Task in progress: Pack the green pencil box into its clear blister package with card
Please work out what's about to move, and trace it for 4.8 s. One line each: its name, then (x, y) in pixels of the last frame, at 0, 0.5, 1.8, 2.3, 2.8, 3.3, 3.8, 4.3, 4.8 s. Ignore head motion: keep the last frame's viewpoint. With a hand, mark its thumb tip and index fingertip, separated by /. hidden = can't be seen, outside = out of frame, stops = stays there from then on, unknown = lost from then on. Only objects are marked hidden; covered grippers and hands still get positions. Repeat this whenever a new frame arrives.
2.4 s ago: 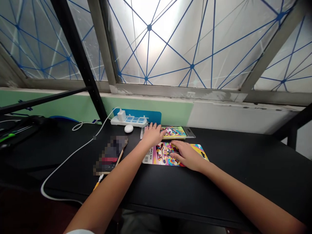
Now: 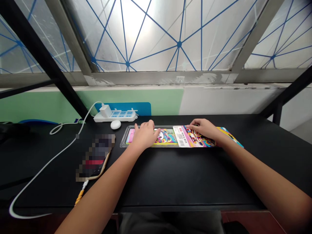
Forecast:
green pencil box with cartoon print: (154, 136) (162, 140) hidden hidden (169, 123) (165, 130) (165, 133) (165, 132) (166, 129)
clear plastic blister shell: (154, 136) (162, 140) hidden hidden (170, 124) (166, 130) (166, 133) (166, 132) (167, 129)
colorful printed backing card: (207, 137) (204, 138) (181, 137) (178, 135) (175, 130) (166, 133) (166, 137) (166, 135) (167, 127)
left hand: (159, 129)/(155, 130) (169, 129)/(169, 125) (157, 122)/(156, 121) (156, 123)/(154, 125) (158, 121)/(151, 125) (163, 122)/(157, 125) (165, 141)/(159, 125) (168, 141)/(160, 123) (169, 138)/(166, 117)
right hand: (186, 126)/(191, 129) (182, 128)/(187, 131) (164, 129)/(167, 126) (191, 127)/(194, 126) (194, 123)/(201, 121) (187, 138)/(188, 133) (188, 144)/(176, 130) (185, 136)/(183, 122) (187, 126)/(189, 119)

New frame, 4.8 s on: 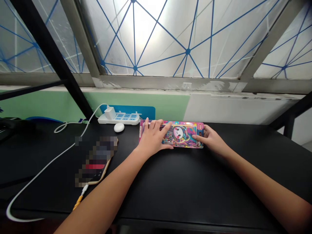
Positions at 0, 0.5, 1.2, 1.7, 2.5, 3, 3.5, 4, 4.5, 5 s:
green pencil box with cartoon print: (170, 135) (173, 133) (171, 143) hidden hidden (169, 141) (162, 140) (162, 139) (159, 137) (159, 137)
clear plastic blister shell: (172, 135) (176, 133) (172, 144) hidden hidden (168, 142) (164, 141) stops
colorful printed backing card: (172, 133) (176, 131) (173, 138) (173, 138) (182, 143) (188, 144) (203, 143) (209, 143) (231, 139) (175, 166)
left hand: (173, 145)/(171, 123) (168, 133)/(162, 131) (173, 144)/(170, 140) (165, 133)/(160, 131) (150, 129)/(152, 127) (145, 127)/(147, 127) (159, 131)/(158, 125) (166, 138)/(164, 129) (162, 135)/(160, 127) (167, 136)/(165, 129)
right hand: (193, 135)/(194, 127) (195, 140)/(197, 132) (197, 151)/(190, 133) (188, 152)/(184, 135) (160, 158)/(157, 139) (163, 156)/(161, 136) (179, 150)/(173, 136) (188, 147)/(178, 135) (212, 136)/(195, 125) (142, 184)/(143, 161)

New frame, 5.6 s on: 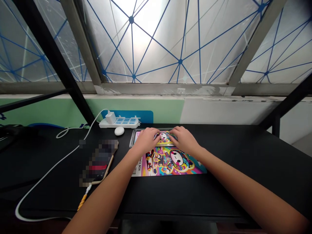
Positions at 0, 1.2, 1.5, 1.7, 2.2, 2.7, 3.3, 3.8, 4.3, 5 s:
green pencil box with cartoon print: (159, 138) (160, 139) (163, 165) (164, 162) (172, 168) (170, 163) (173, 165) (169, 163) (168, 163) (171, 166)
left hand: (161, 136)/(161, 134) (154, 142)/(152, 133) (145, 172)/(146, 158) (147, 174)/(141, 157) (149, 179)/(140, 148) (148, 174)/(137, 149) (148, 170)/(146, 162) (150, 174)/(143, 151) (150, 173)/(142, 147) (147, 170)/(144, 153)
right hand: (169, 136)/(169, 137) (179, 143)/(174, 137) (192, 171)/(180, 167) (184, 171)/(178, 159) (197, 146)/(195, 146) (196, 151)/(193, 150) (193, 155)/(191, 148) (181, 155)/(179, 152) (168, 147)/(166, 149) (199, 186)/(194, 157)

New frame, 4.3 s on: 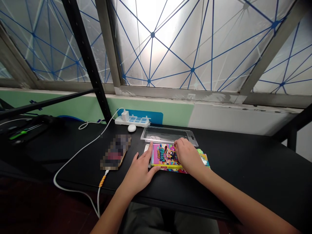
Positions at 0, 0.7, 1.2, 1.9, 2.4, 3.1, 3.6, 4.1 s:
green pencil box with cartoon print: (176, 157) (179, 159) (180, 157) (183, 151) (170, 133) (167, 136) (167, 136) (164, 138)
colorful printed backing card: (176, 160) (176, 160) (176, 160) (176, 160) (176, 160) (178, 159) (182, 167) (194, 162)
left hand: (159, 165)/(153, 142) (157, 162)/(154, 148) (149, 154)/(152, 148) (161, 159)/(152, 135) (157, 133)/(151, 122) (171, 137)/(167, 130) (165, 135)/(160, 128) (164, 134)/(162, 135)
right hand: (176, 146)/(174, 147) (203, 183)/(200, 157) (209, 165)/(203, 157) (206, 164)/(202, 155) (188, 141)/(187, 139) (176, 163)/(171, 154) (177, 158)/(176, 152) (189, 146)/(194, 148)

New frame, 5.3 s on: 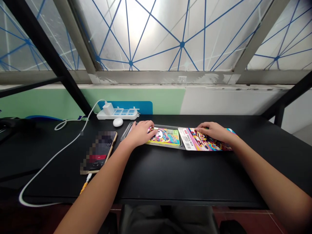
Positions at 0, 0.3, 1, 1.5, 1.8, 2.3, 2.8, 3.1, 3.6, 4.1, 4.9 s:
green pencil box with cartoon print: (156, 136) (155, 135) (164, 140) (168, 141) (166, 141) hidden hidden hidden hidden (164, 125) (160, 138)
clear plastic blister shell: (156, 136) (155, 136) (165, 140) (169, 141) (167, 142) hidden hidden hidden hidden (166, 126) (161, 138)
colorful printed backing card: (211, 140) (214, 140) (203, 141) (204, 141) (202, 140) (180, 140) (180, 141) (177, 139) (174, 137) (174, 131) (164, 141)
left hand: (156, 130)/(154, 129) (157, 130)/(154, 130) (171, 133)/(170, 130) (145, 114)/(150, 119) (136, 110)/(150, 118) (139, 114)/(148, 117) (146, 132)/(147, 118) (150, 126)/(148, 120) (137, 109)/(150, 115) (133, 107)/(149, 118) (162, 147)/(160, 130)
right hand: (196, 129)/(196, 132) (199, 128)/(200, 131) (188, 129)/(190, 133) (191, 131)/(194, 133) (188, 133)/(190, 128) (151, 134)/(155, 128) (183, 129)/(184, 130) (180, 131)/(182, 133) (181, 128)/(185, 126) (180, 131)/(183, 132) (173, 148)/(166, 138)

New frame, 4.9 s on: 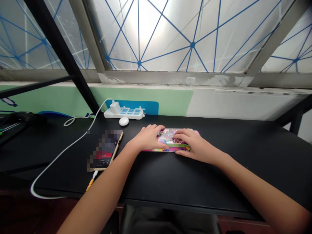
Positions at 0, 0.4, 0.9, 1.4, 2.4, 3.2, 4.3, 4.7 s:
green pencil box with cartoon print: (167, 139) (169, 137) (173, 132) (175, 130) (171, 134) hidden (163, 131) (163, 130)
clear plastic blister shell: (168, 140) (170, 137) (174, 132) (176, 130) (172, 134) hidden (164, 131) (164, 130)
colorful printed backing card: (170, 142) (170, 141) (174, 129) (176, 126) (174, 129) (190, 133) (200, 135) (200, 134)
left hand: (168, 148)/(166, 131) (169, 147)/(169, 128) (166, 140)/(171, 121) (170, 128)/(162, 111) (165, 133)/(159, 133) (158, 128)/(157, 119) (166, 131)/(165, 123) (170, 134)/(166, 125)
right hand: (179, 150)/(172, 139) (184, 146)/(181, 127) (187, 136)/(188, 120) (187, 137)/(191, 120) (184, 139)/(179, 132) (166, 150)/(161, 135) (179, 140)/(173, 133) (184, 140)/(176, 131)

